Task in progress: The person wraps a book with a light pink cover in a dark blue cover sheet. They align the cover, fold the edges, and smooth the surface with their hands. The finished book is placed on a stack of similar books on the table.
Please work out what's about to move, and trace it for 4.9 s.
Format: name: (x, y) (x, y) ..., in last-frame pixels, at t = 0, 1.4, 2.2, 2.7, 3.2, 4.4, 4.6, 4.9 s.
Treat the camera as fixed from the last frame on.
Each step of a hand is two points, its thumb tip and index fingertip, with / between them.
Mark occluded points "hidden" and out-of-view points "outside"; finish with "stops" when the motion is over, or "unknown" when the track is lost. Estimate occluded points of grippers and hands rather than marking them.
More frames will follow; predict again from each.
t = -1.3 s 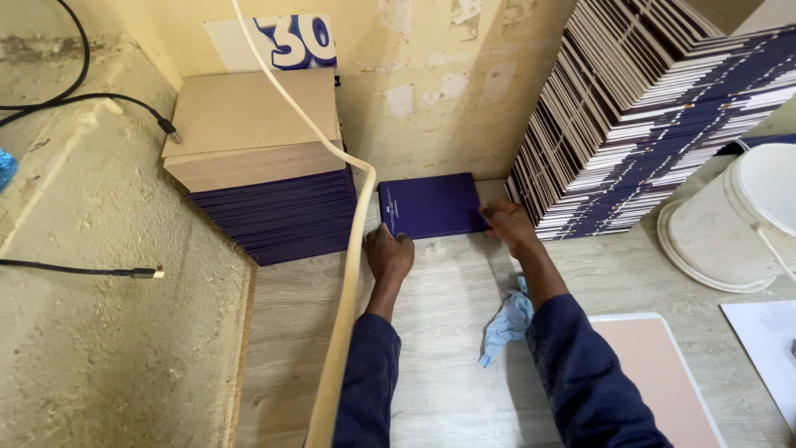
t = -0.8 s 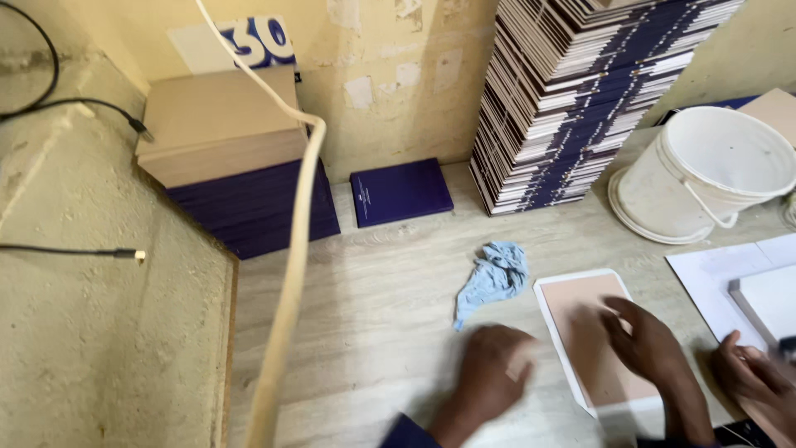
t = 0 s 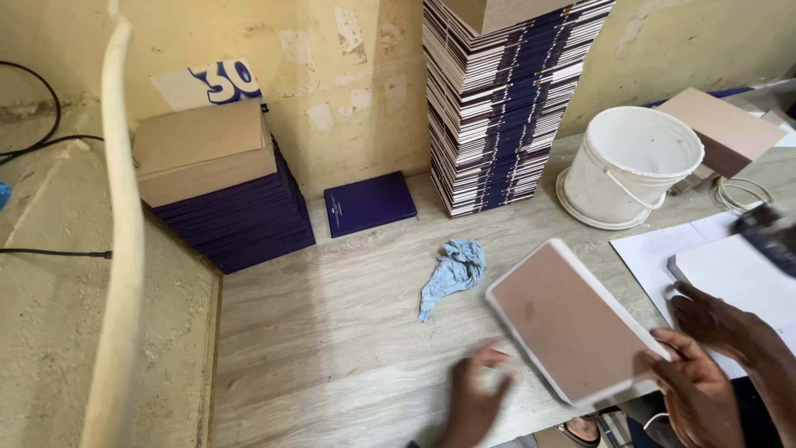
pink board with dark blue cover sheet: (575, 321) (410, 372) (415, 372) (415, 372) (415, 372) (390, 402) (387, 406) (414, 407)
light blue cloth rag: (454, 273) (454, 273) (421, 264) (451, 254) (441, 267) (455, 290) (467, 245) (469, 249)
left hand: (513, 381)/(505, 368) (382, 366)/(391, 353) (387, 366)/(386, 333) stops
right hand: (650, 363)/(653, 343) (396, 352)/(400, 349) (391, 324)/(384, 314) (454, 323)/(452, 323) (418, 344)/(412, 346) (440, 348)/(435, 346) (433, 315)/(429, 297) (424, 322)/(406, 301)

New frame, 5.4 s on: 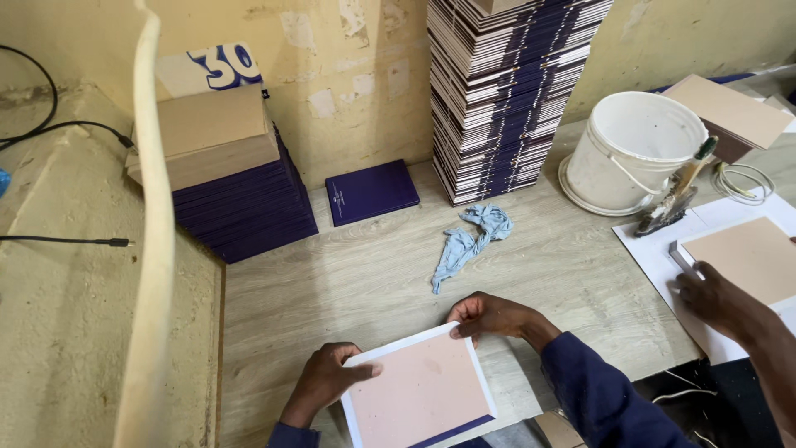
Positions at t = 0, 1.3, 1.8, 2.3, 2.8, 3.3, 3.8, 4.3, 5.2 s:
pink board with dark blue cover sheet: (418, 392) (409, 349) (413, 353) (413, 353) (413, 353) (413, 353) (413, 353) (413, 353) (404, 374)
light blue cloth rag: (471, 240) (471, 240) (442, 256) (397, 286) (384, 265) (431, 278) (450, 276) (459, 253) (459, 253)
left hand: (381, 375)/(364, 379) (384, 339)/(385, 310) (385, 344)/(392, 316) (387, 345)/(390, 316) (394, 347)/(393, 321) (393, 349)/(398, 342) (431, 373)/(418, 353) (439, 377)/(419, 355) (348, 341)/(350, 338)
right hand: (453, 341)/(449, 339) (406, 350)/(411, 318) (397, 309)/(396, 309) (409, 345)/(402, 343) (392, 313)/(388, 319) (452, 307)/(448, 315) (398, 317)/(417, 314) (389, 326)/(408, 321) (421, 308)/(418, 296)

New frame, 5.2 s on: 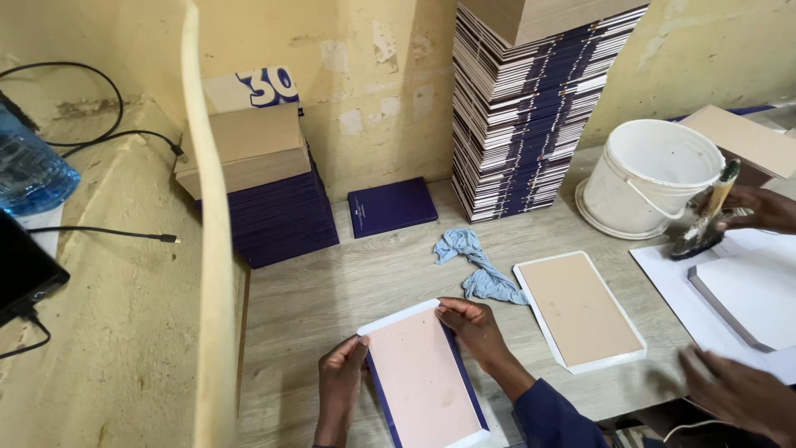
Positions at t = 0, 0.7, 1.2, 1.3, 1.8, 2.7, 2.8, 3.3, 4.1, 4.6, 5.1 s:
pink board with dark blue cover sheet: (420, 382) (421, 394) (425, 391) (425, 391) (432, 393) (436, 403) (438, 396) (429, 400) (424, 404) (425, 411) (436, 439)
light blue cloth rag: (478, 265) (478, 265) (478, 265) (478, 265) (478, 265) (478, 265) (478, 265) (478, 265) (411, 310) (385, 264) (385, 264)
left hand: (367, 346)/(368, 344) (365, 349)/(367, 347) (366, 351)/(367, 348) (365, 351)/(367, 349) (372, 351)/(373, 345) (388, 358)/(393, 352) (390, 348)/(394, 346) (406, 359)/(399, 335) (408, 376)/(405, 357) outside unknown
right hand: (439, 318)/(436, 307) (444, 318)/(442, 328) (445, 317)/(443, 329) (443, 317)/(442, 328) (445, 318)/(454, 334) (455, 340)/(470, 356) (446, 330)/(452, 334) (429, 368)/(436, 356) (455, 345)/(447, 349) (397, 356)/(371, 329) (448, 382)/(457, 397)

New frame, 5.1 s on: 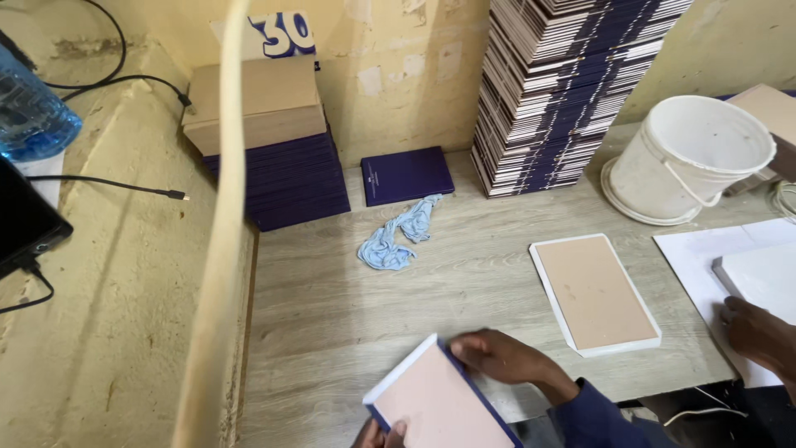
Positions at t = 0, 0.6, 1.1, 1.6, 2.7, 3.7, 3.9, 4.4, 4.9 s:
pink board with dark blue cover sheet: (442, 413) (444, 392) (444, 389) (446, 383) (434, 373) (434, 373) (434, 373) (434, 373) (457, 292)
light blue cloth rag: (397, 236) (397, 236) (397, 236) (397, 236) (397, 236) (429, 264) (437, 262) (389, 254) (389, 254)
right hand: (457, 359)/(465, 373) (460, 328)/(457, 326) (465, 322)/(469, 337) (479, 314)/(486, 333) (429, 331)/(435, 321) (464, 320)/(450, 330) (466, 319)/(455, 332) (507, 385)/(508, 391) (491, 311)/(504, 337)

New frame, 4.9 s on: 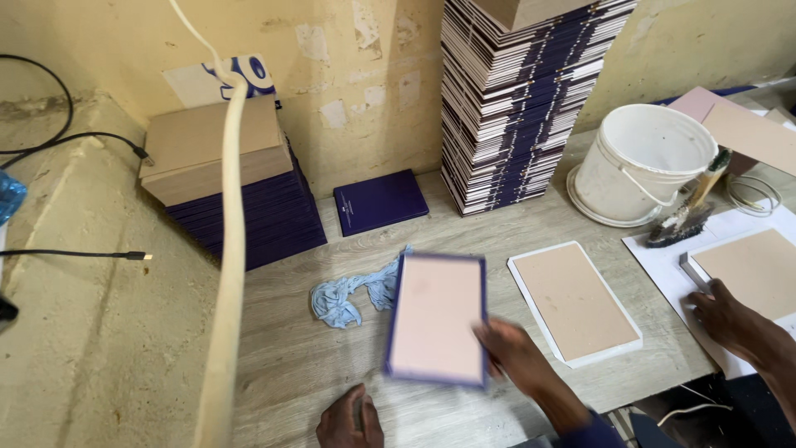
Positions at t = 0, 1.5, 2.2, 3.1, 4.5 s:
pink board with dark blue cover sheet: (438, 319) (389, 200) stops
pink board with dark blue cover sheet: (575, 302) (570, 305) (467, 434) (433, 379) (436, 383)
light blue cloth rag: (356, 294) (356, 294) (356, 294) (356, 294) (423, 303)
left hand: (369, 404)/(367, 394) (573, 397)/(569, 368) outside/(411, 436) (411, 372)/(404, 346) (406, 373)/(398, 345)
right hand: (473, 333)/(489, 358) (610, 316)/(615, 325) (474, 398)/(481, 395) (418, 371)/(414, 352) (456, 332)/(463, 334)

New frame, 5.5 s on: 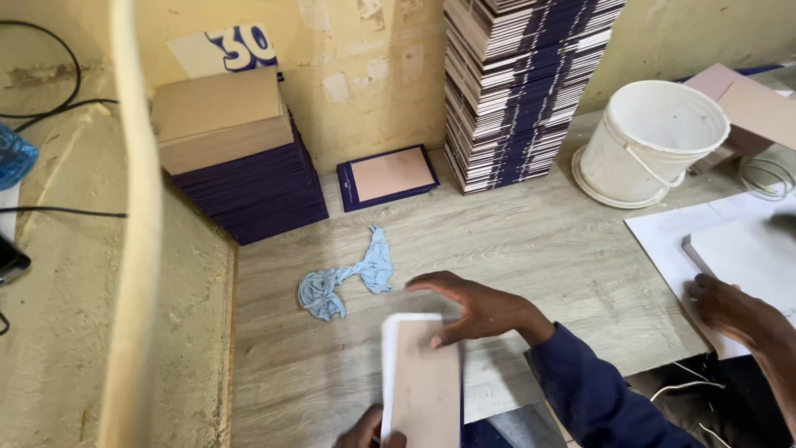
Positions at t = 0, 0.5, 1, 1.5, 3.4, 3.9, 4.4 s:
pink board with dark blue cover sheet: (423, 388) (429, 377) (422, 354) (425, 354) (430, 388) (430, 393) (420, 390)
right hand: (437, 353)/(413, 307) (461, 335)/(462, 331) (402, 350)/(411, 324) (421, 355)/(417, 336) (424, 328)/(422, 340) (434, 326)/(434, 323) (441, 326)/(443, 341)

